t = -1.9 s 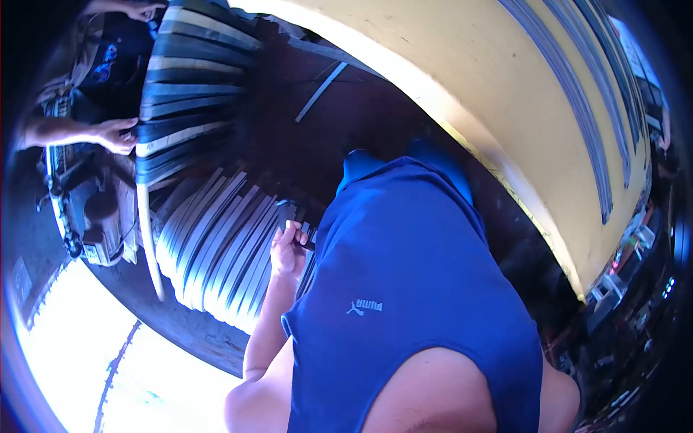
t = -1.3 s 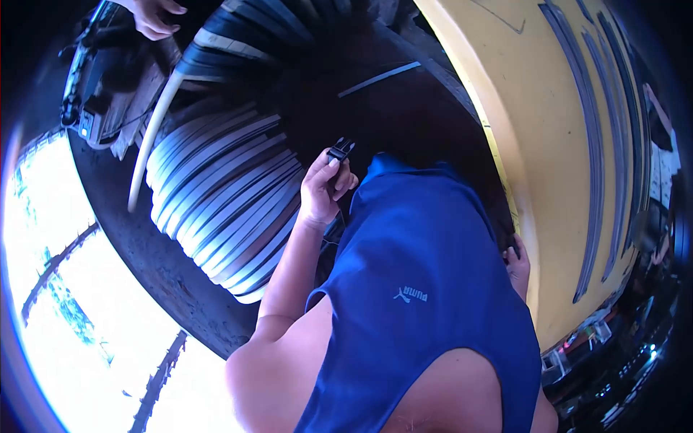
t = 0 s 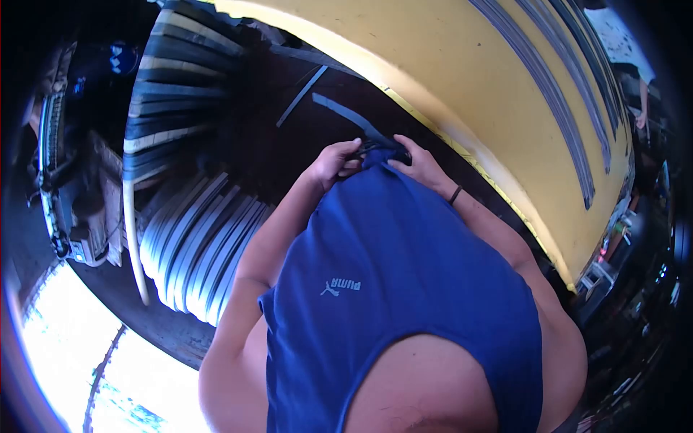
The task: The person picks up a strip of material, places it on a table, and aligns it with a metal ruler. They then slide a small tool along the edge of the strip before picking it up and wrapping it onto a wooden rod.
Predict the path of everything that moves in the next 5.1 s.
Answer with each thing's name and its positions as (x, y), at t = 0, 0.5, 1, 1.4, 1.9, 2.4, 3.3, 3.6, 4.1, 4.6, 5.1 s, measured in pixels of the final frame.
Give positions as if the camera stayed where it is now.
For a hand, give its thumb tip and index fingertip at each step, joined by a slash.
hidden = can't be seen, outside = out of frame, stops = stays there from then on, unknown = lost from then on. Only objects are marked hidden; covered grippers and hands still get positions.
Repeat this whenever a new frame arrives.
left hand: (357, 140)/(362, 155) (387, 150)/(384, 169) (373, 146)/(387, 165) (375, 157)/(378, 171) (381, 163)/(386, 176) (389, 167)/(389, 174) (389, 180)/(389, 175) (416, 166)/(418, 162) (450, 158)/(447, 153) (401, 150)/(399, 152) (336, 160)/(334, 156)
right hand: (391, 160)/(396, 136) (412, 147)/(405, 148) (386, 170)/(391, 164) (392, 165)/(394, 156) (394, 157)/(391, 151) (385, 148)/(384, 152) (392, 143)/(391, 148) (420, 138)/(418, 140) (491, 164)/(489, 150) (496, 161)/(482, 160) (445, 133)/(435, 129)

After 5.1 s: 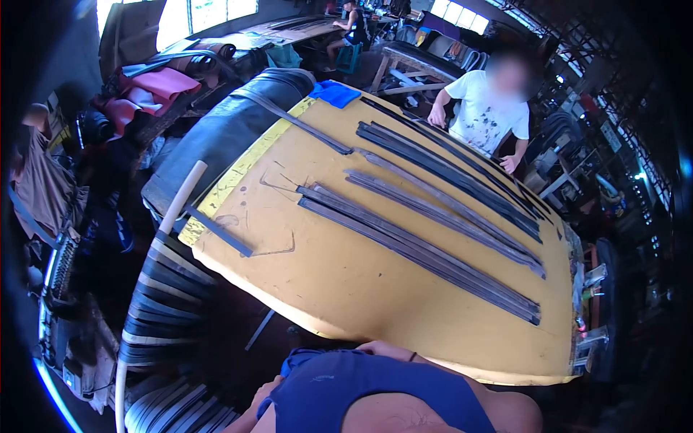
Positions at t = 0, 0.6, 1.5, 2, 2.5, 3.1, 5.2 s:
left hand: (285, 389)/(285, 386) (281, 384)/(277, 382) (342, 353)/(342, 351) (342, 349)/(342, 348) (332, 350)/(332, 349) (284, 415)/(280, 419) unknown
right hand: (358, 359)/(353, 357) (348, 357)/(345, 353) (361, 352)/(356, 351) (364, 350)/(360, 350) (392, 314)/(390, 309) (378, 298)/(377, 293) unknown

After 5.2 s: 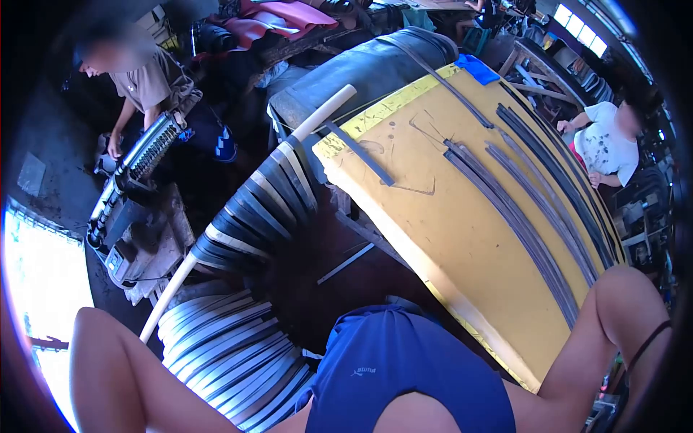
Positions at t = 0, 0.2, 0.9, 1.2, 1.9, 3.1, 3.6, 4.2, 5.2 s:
wide black leather strip: hidden hidden hidden hidden (314, 177) (373, 182) (443, 259) (468, 279) (464, 297)

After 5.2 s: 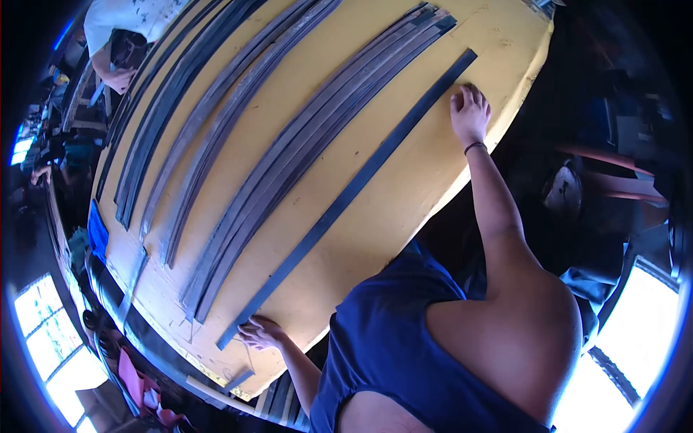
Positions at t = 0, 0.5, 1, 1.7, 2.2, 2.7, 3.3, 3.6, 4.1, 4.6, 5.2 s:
wide black leather strip: (352, 191) (352, 191) (352, 191) (328, 172) (340, 207) (382, 236) (423, 166) (400, 175) (353, 216) (364, 218) (393, 187)
left hand: (249, 316)/(238, 326) (250, 317)/(238, 327) (248, 323)/(237, 332) (253, 326)/(241, 331) (304, 335)/(290, 328) (347, 367)/(353, 348) (287, 412)/(292, 372) (240, 379)/(236, 363) (246, 351)/(245, 338) (261, 338)/(247, 353) (323, 260)/(296, 270)
right hand: (455, 97)/(464, 86) (451, 95)/(462, 84) (407, 111)/(420, 91) (441, 99)/(444, 100) (551, 175)/(537, 164) (456, 316)/(437, 298) (508, 188)/(498, 169) (545, 92)/(535, 77) (477, 102)/(478, 78) (460, 79)/(469, 67) (307, 38)/(296, 25)

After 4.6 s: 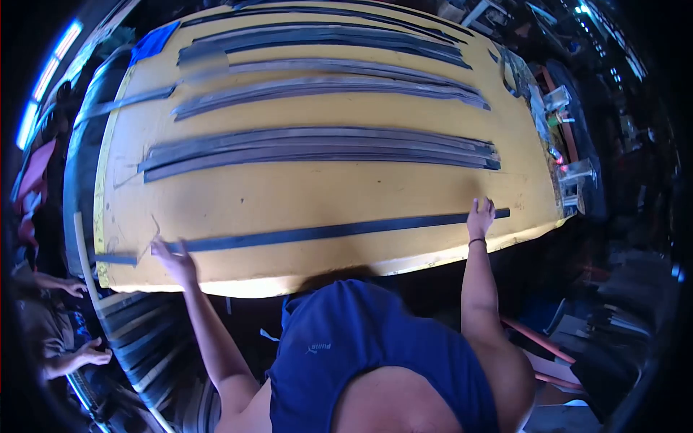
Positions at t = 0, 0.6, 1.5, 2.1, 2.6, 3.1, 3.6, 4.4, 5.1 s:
wide black leather strip: (341, 229) (391, 216) stops
narrow gray-brown leather strip: hidden hidden hidden hidden (358, 86) (385, 85) (381, 84) (374, 87) (437, 72)
left hand: (182, 239)/(157, 238) (296, 225)/(271, 212) (296, 222)/(274, 210) (295, 223)/(273, 211) (293, 224)/(273, 210) (295, 224)/(273, 211) (294, 224)/(273, 211) (294, 224)/(271, 211) (423, 118)/(410, 78)
right hand: (475, 199)/(486, 198) (419, 98)/(422, 85) (412, 85)/(414, 86) (411, 88)/(415, 84) (410, 88)/(412, 83) (418, 94)/(419, 91) (441, 92)/(437, 91) (467, 104)/(470, 102) (502, 86)/(502, 75)

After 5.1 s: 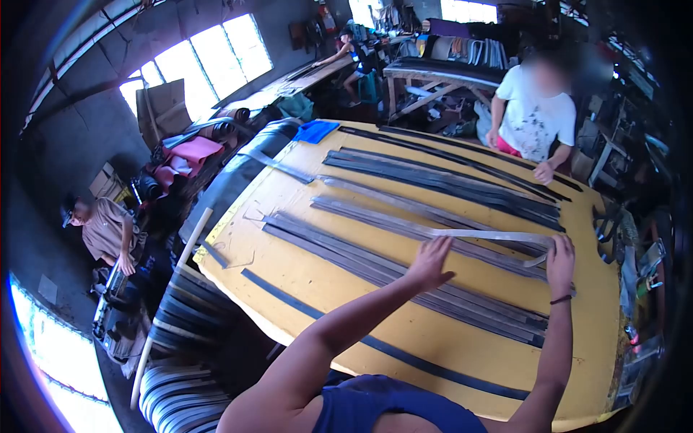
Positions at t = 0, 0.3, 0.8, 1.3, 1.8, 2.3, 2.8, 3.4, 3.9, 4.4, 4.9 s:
narrow gray-brown leather strip: (476, 234) (471, 245) (438, 196) (312, 175) (379, 170) (353, 182) (341, 200) (305, 155) (319, 211) (342, 296) (365, 309)
left hand: (452, 275)/(449, 237) (499, 248)/(500, 239) (423, 193)/(426, 186) (284, 158)/(295, 158) (348, 174)/(350, 161) (336, 165)/(334, 154) (350, 193)/(351, 190) (318, 175)/(322, 168) (271, 198)/(271, 194) (254, 266)/(258, 259) (270, 262)/(271, 258)
right hand: (552, 250)/(554, 237) (542, 257)/(542, 245) (564, 275)/(565, 278) (526, 234)/(540, 221) (391, 188)/(395, 171) (476, 248)/(466, 223) (461, 255)/(462, 229) (495, 79)/(512, 53) (601, 293)/(601, 288) (543, 357)/(549, 351) (528, 353)/(532, 345)

